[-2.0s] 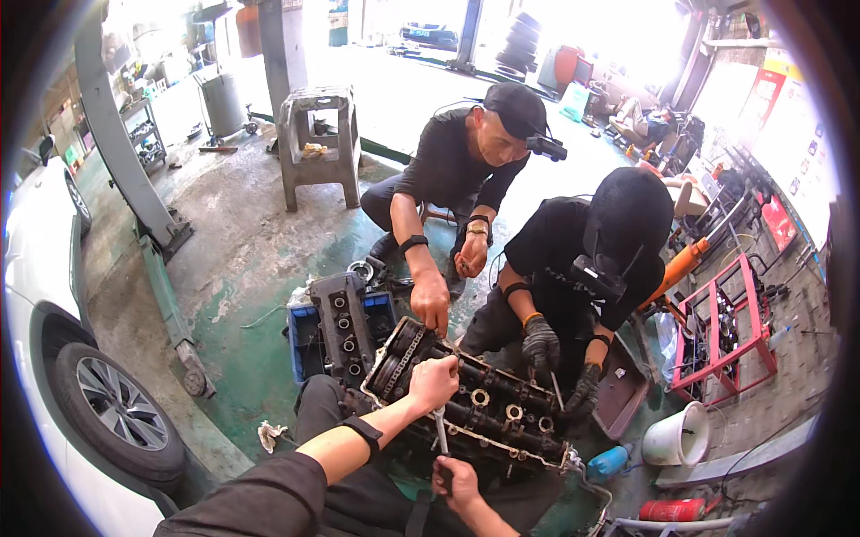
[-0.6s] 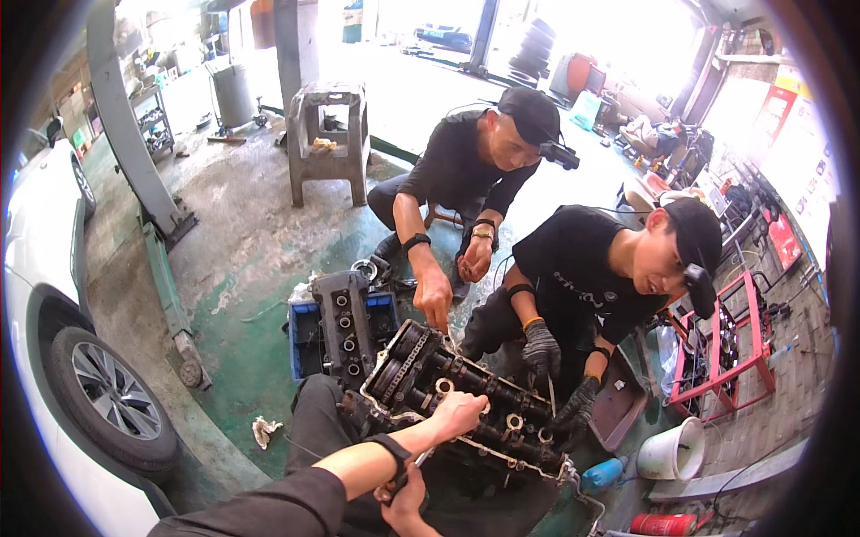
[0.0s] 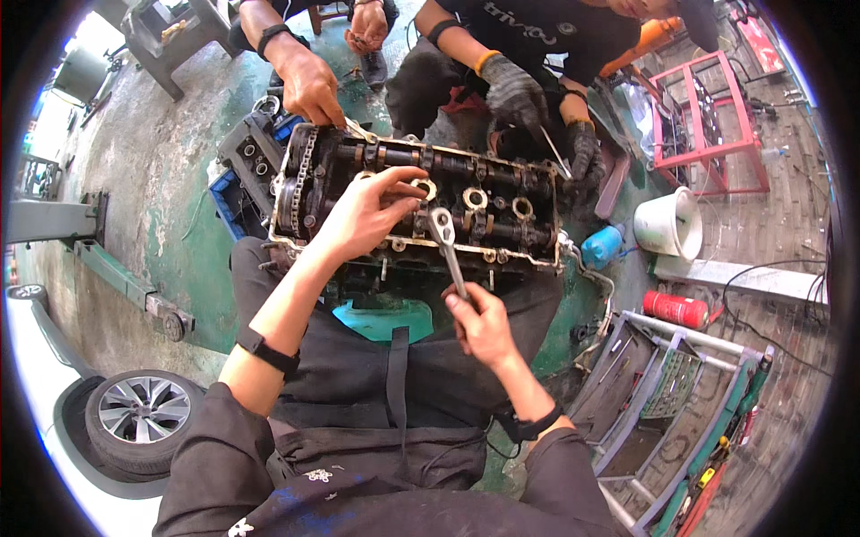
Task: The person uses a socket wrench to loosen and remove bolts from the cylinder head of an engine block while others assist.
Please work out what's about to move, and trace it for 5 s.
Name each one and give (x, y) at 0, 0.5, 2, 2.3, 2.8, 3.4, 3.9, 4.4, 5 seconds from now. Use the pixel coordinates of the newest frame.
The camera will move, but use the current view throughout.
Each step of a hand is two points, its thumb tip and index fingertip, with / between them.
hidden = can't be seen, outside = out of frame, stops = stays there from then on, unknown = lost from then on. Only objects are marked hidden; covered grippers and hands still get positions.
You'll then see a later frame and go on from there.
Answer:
chrome ratchet wrench with black grip: (453, 262) (465, 239) (435, 266) (449, 258) (409, 273) (473, 258) (408, 276) (461, 264) (393, 269)
left hand: (415, 196)/(420, 177) (423, 208)/(424, 193) (412, 218)/(412, 201) (422, 227)/(423, 188) (423, 218)/(427, 199) stops
right hand: (449, 294)/(445, 298) (477, 258)/(478, 244) (434, 305)/(433, 287) (458, 296)/(458, 277) (393, 312)/(390, 297) (501, 287)/(505, 270) (393, 327)/(390, 309) (493, 313)/(497, 294) (359, 318)/(361, 315)

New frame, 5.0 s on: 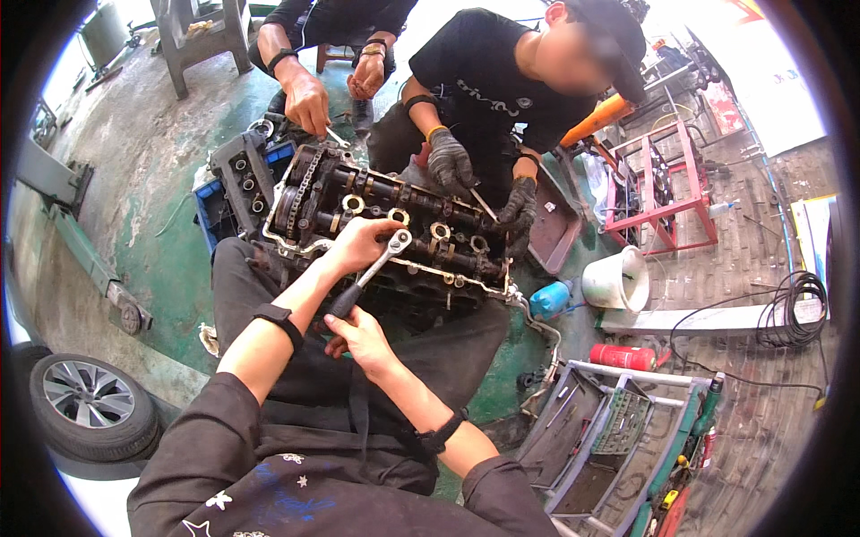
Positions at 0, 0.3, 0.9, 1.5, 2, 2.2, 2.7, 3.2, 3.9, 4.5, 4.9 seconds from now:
chrome ratchet wrench with black grip: (365, 278) (382, 286) (431, 283) (389, 289) (428, 283) (402, 288) (386, 290) (426, 284) (408, 287) (383, 290) (389, 291)
right hand: (330, 315)/(331, 315) (361, 333)/(360, 329) (461, 318)/(451, 309) (379, 339)/(375, 315) (457, 320)/(447, 308) (402, 341)/(397, 324) (370, 337)/(366, 326) (447, 327)/(442, 325) (413, 339)/(410, 340) (368, 332)/(363, 339) (379, 336)/(372, 338)

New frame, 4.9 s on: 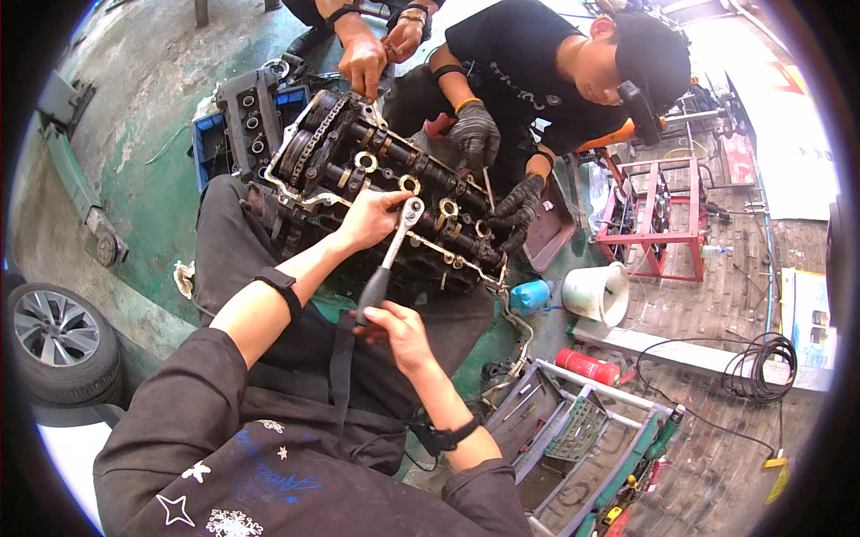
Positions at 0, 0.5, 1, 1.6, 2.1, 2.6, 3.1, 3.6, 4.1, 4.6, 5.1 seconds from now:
chrome ratchet wrench with black grip: (388, 260) (416, 265) (380, 259) (419, 266) (378, 258) (444, 252) (360, 256) (386, 252) (435, 259) (441, 247) (378, 252)
left hand: (410, 210)/(411, 192) (407, 213)/(411, 196) (410, 210)/(412, 194) (407, 214)/(411, 196) (408, 206)/(413, 189) (407, 213)/(413, 193) (420, 215)/(406, 197) (428, 213)/(428, 213) (424, 194)/(407, 190) (410, 218)/(414, 182) (401, 209)/(411, 191)
right hand: (371, 306)/(362, 306) (419, 317)/(410, 320) (347, 300)/(340, 304) (426, 310)/(414, 316) (350, 295)/(344, 303) (472, 285)/(461, 291) (335, 286)/(331, 294) (340, 272)/(335, 270) (453, 295)/(448, 289) (466, 284)/(465, 274) (345, 297)/(346, 297)

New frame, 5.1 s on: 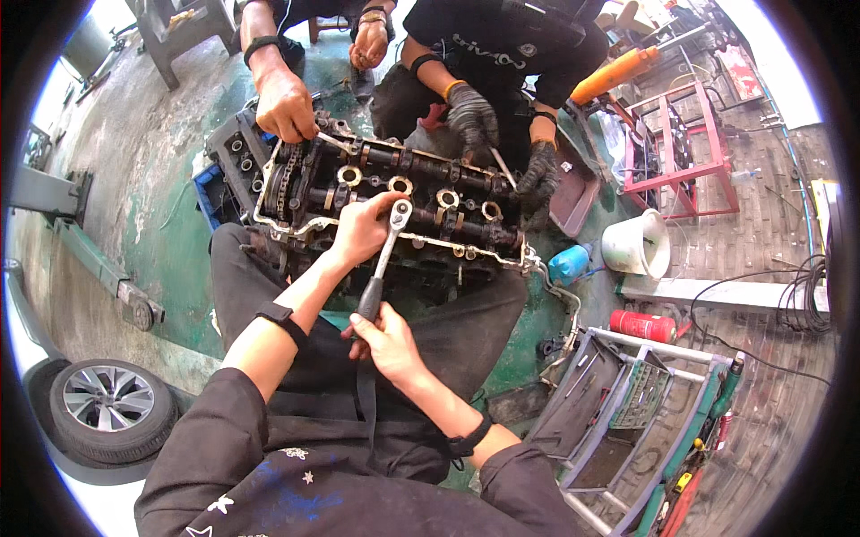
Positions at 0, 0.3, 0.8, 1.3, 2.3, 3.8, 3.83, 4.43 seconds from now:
chrome ratchet wrench with black grip: (383, 263) (417, 268) (419, 265) (398, 270) (386, 274) (450, 254) (444, 257) (404, 269)
right hand: (357, 316)/(360, 315) (421, 316)/(428, 304) (438, 308)/(435, 303) (386, 322)/(387, 311) (369, 318)/(369, 319) (472, 294)/(470, 292) (465, 300)/(463, 297) (398, 319)/(397, 325)

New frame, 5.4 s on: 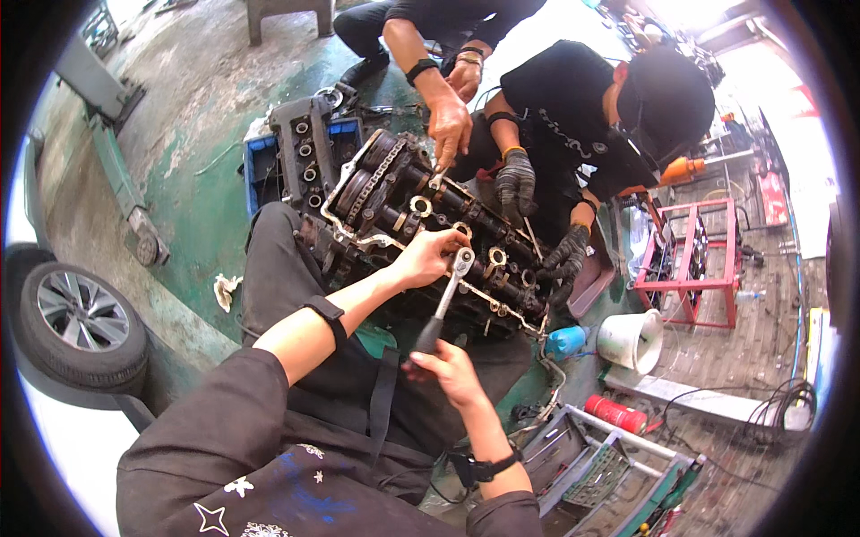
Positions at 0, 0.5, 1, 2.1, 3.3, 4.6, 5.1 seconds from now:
chrome ratchet wrench with black grip: (442, 306) (463, 311) (448, 308) (474, 311) (470, 309) (437, 300) (477, 309)
right hand: (419, 349)/(418, 350) (450, 357)/(447, 359) (425, 350)/(423, 349) (475, 357)/(475, 339) (476, 351)/(471, 349) (411, 335)/(409, 341) (484, 348)/(481, 341)

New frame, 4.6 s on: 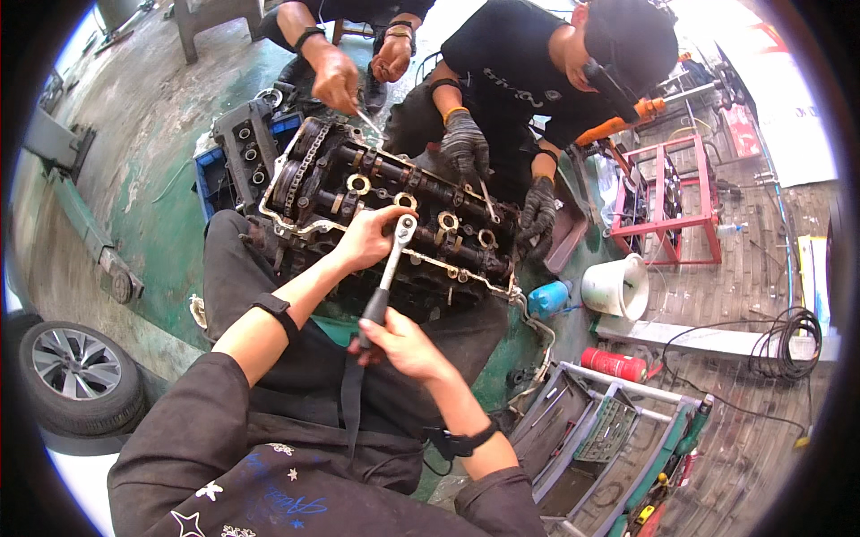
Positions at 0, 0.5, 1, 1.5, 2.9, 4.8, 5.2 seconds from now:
chrome ratchet wrench with black grip: (387, 277) (432, 279) (392, 279) (424, 279) (402, 272) (384, 259) (363, 268)
left hand: (404, 229)/(412, 213) (405, 232)/(412, 213) (406, 233)/(413, 213) (403, 228)/(412, 212) (373, 216)/(382, 200) (412, 228)/(408, 218) (406, 222)/(390, 222)
right hand: (365, 317)/(366, 324) (446, 318)/(444, 311) (374, 331)/(370, 334) (435, 324)/(430, 319) (420, 282)/(396, 282) (379, 269)/(376, 290) (345, 258)/(337, 266)

